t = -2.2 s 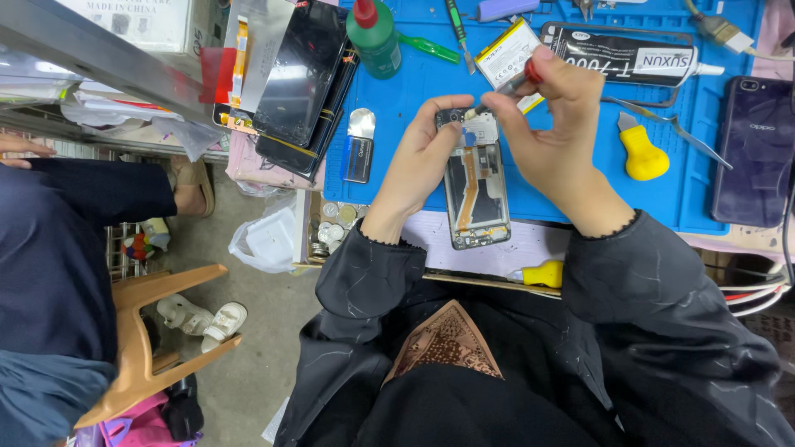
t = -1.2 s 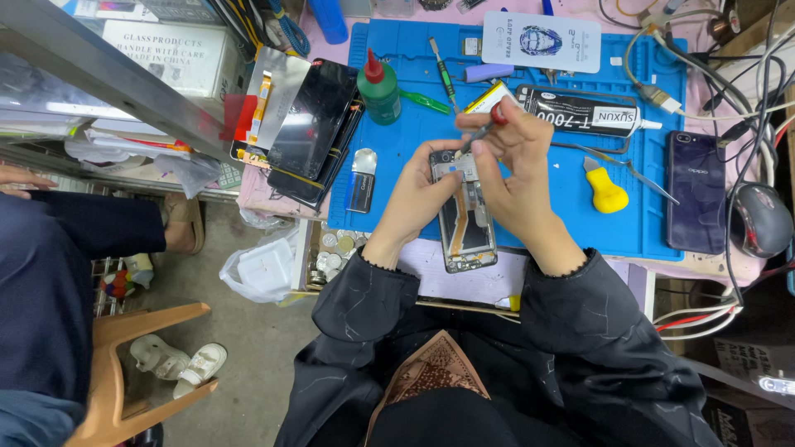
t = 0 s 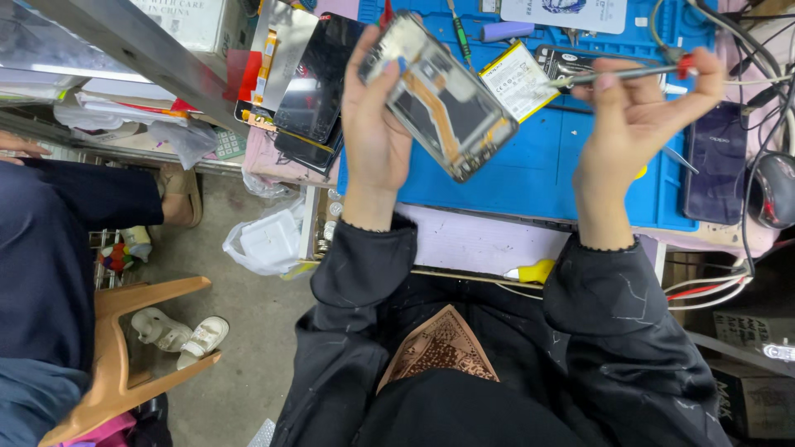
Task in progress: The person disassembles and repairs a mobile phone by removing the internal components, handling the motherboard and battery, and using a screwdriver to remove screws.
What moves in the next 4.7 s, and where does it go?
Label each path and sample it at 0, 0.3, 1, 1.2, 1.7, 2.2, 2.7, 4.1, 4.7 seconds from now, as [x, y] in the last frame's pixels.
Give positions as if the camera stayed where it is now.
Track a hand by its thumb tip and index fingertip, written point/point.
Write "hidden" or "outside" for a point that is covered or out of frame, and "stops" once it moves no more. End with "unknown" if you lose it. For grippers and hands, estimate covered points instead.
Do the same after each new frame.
opened phone chassis: [437, 97] [421, 78] [479, 139] [479, 132] [486, 137] [490, 134] [489, 133] [494, 168] [515, 173]
red-capped screwdriver: [621, 75] [546, 103] [517, 15] [465, 6] outside [444, 0] outside [609, 155] [582, 127]
silver motherboard cover plate: [400, 50] [376, 31] [464, 103] [463, 97] [464, 101] [467, 99] [470, 97] [457, 149] hidden
left hand: [389, 72]/[379, 32] [370, 55]/[380, 28] [458, 115]/[445, 85] [463, 115]/[427, 64] [471, 111]/[450, 70] [474, 110]/[453, 69] [470, 108]/[468, 75] [497, 192]/[423, 138] [517, 143]/[520, 110]
right hand: [606, 72]/[692, 55] [536, 106]/[567, 89] [518, 22]/[523, 2] [466, 11]/outside [444, 1]/outside [446, 8]/outside outside [622, 160]/[640, 143] [599, 129]/[607, 116]

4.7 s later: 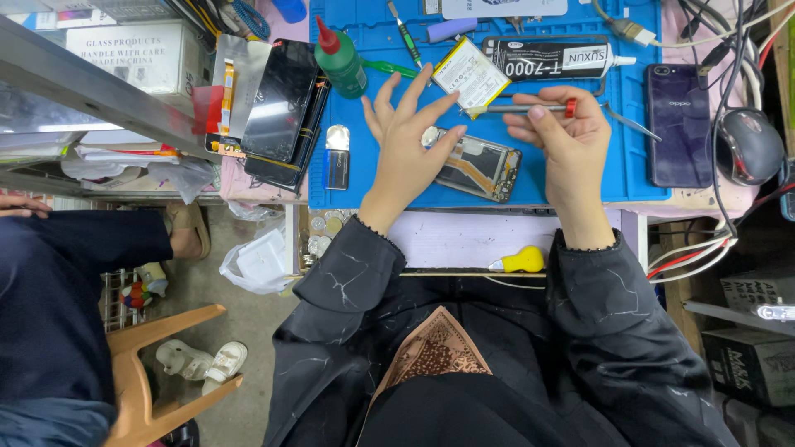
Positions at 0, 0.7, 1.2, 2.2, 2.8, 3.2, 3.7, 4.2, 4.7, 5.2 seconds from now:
opened phone chassis: [470, 164] [470, 164] [470, 164] [470, 164] [470, 164] [470, 164] [447, 161] [442, 160] [443, 158] [452, 165]
red-capped screwdriver: [522, 108] [523, 115] [515, 115] [521, 116] [518, 124] [514, 118] [438, 108] [429, 107] [402, 124] [403, 119]
left hand: [463, 133]/[460, 101] [434, 110]/[440, 106] [443, 118]/[446, 112] [426, 105]/[425, 96] [423, 105]/[425, 94] [405, 109]/[405, 98] [428, 186]/[406, 123] [425, 186]/[401, 125] [408, 159]/[395, 119] [410, 145]/[406, 133]
right hand: [537, 108]/[543, 93] [539, 113]/[544, 97] [536, 113]/[538, 98] [543, 113]/[548, 95] [528, 127]/[532, 108] [526, 121]/[555, 88] [442, 110]/[464, 77] [431, 110]/[450, 80] [400, 140]/[397, 111] [400, 140]/[402, 111]

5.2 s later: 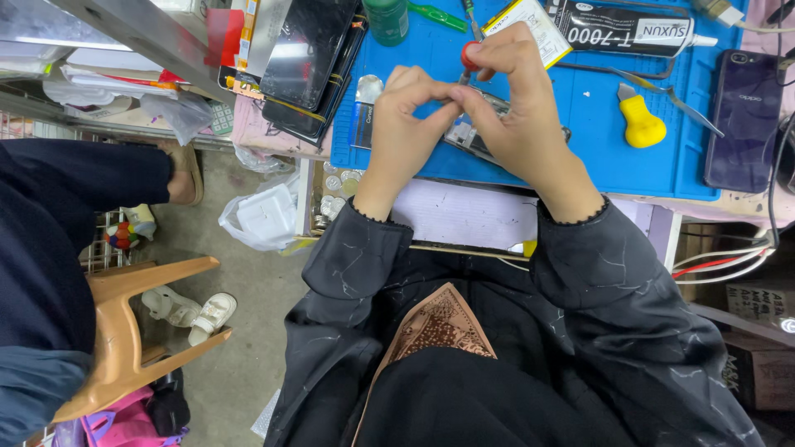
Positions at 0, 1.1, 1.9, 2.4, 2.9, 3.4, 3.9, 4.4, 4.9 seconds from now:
red-capped screwdriver: [467, 71] [473, 61] [530, 40] [633, 62] [606, 92] [599, 96] [591, 99] [582, 103] [582, 103]
white battery with yellow edges: [528, 35] [528, 35] [528, 35] [528, 35] [528, 35] [525, 37] [521, 41] [514, 122] [505, 127]
silver motherboard cover plate: [461, 127] [461, 127] [461, 127] [465, 108] [467, 102] [422, 74] stops
left hand: [460, 104]/[459, 90] [464, 104]/[463, 86] [454, 102]/[450, 97] [475, 119]/[471, 92] [476, 121]/[473, 95] [418, 80]/[414, 50] [418, 91]/[408, 58] [423, 91]/[417, 66] [423, 90]/[421, 72]
right hand: [456, 96]/[472, 60] [466, 83]/[479, 37] [522, 49]/outside [627, 61]/[703, 30] [604, 88]/[619, 92] [550, 80]/[564, 56] [525, 71]/[549, 33] [521, 159]/[536, 112] [518, 168]/[527, 134]

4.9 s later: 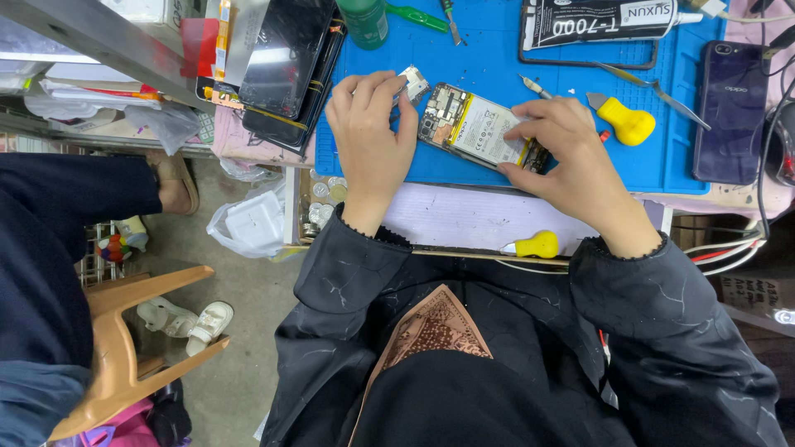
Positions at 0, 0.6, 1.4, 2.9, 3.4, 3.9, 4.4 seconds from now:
silver motherboard cover plate: [409, 86] [395, 90] [395, 90] [395, 90] [395, 90] [401, 88] [450, 103]
left hand: [405, 99]/[401, 81] [455, 158]/[453, 139] [469, 173]/[468, 136] [466, 167]/[467, 135] [437, 142]/[432, 110] [402, 114]/[387, 64] [450, 131]/[452, 115]
right hand: [505, 172]/[511, 139] [510, 174]/[510, 145] [509, 167]/[515, 148] [505, 99]/[470, 88] [494, 112]/[465, 100] [550, 130]/[534, 129] [461, 86]/[457, 56]

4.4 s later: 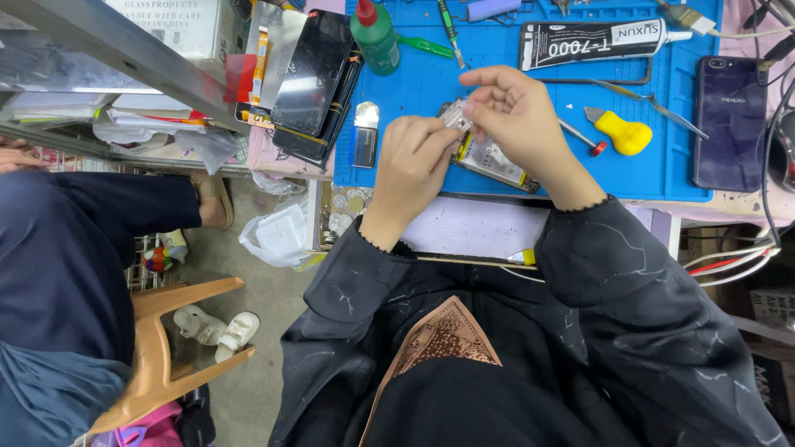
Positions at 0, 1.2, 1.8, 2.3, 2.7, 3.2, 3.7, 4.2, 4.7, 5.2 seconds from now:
left hand: [457, 146]/[457, 130] [424, 168]/[432, 150] [421, 169]/[431, 146] [423, 163]/[434, 149] [426, 160]/[435, 148] [426, 160]/[434, 151] [425, 162]/[434, 150] [427, 163]/[438, 139] [437, 150]/[445, 135] [436, 143]/[450, 105]
right hand: [467, 105]/[463, 78] [457, 122]/[447, 89] [451, 140]/[442, 99] [450, 142]/[443, 105] [445, 142]/[443, 99] [446, 143]/[443, 104] [445, 137]/[445, 103] [448, 140]/[443, 104] [466, 134]/[450, 108] [484, 128]/[456, 115]

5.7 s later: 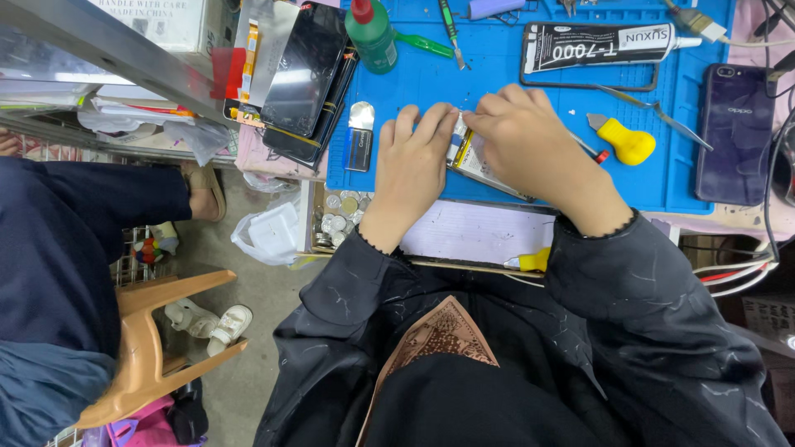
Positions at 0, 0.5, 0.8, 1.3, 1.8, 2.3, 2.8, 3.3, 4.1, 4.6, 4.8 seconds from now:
red-capped screwdriver: [575, 139] [560, 129] [569, 109] [565, 43] [536, 46] [524, 57] [522, 54] [509, 55] [508, 60] [486, 69] [471, 71]
left hand: [443, 143]/[454, 109] [456, 158]/[454, 124] [467, 171]/[457, 127] [462, 213]/[461, 122] [444, 172]/[465, 118] [441, 166]/[467, 116] stops
right hand: [484, 141]/[467, 119] [566, 140]/[564, 120] [570, 118]/[568, 108] [567, 67]/[578, 42] [546, 31]/[545, 20] [530, 47]/[535, 33] [535, 34]/[537, 26] [521, 35]/[519, 32] [517, 41]/[518, 37] [478, 72]/[487, 57] [463, 77]/[475, 39]

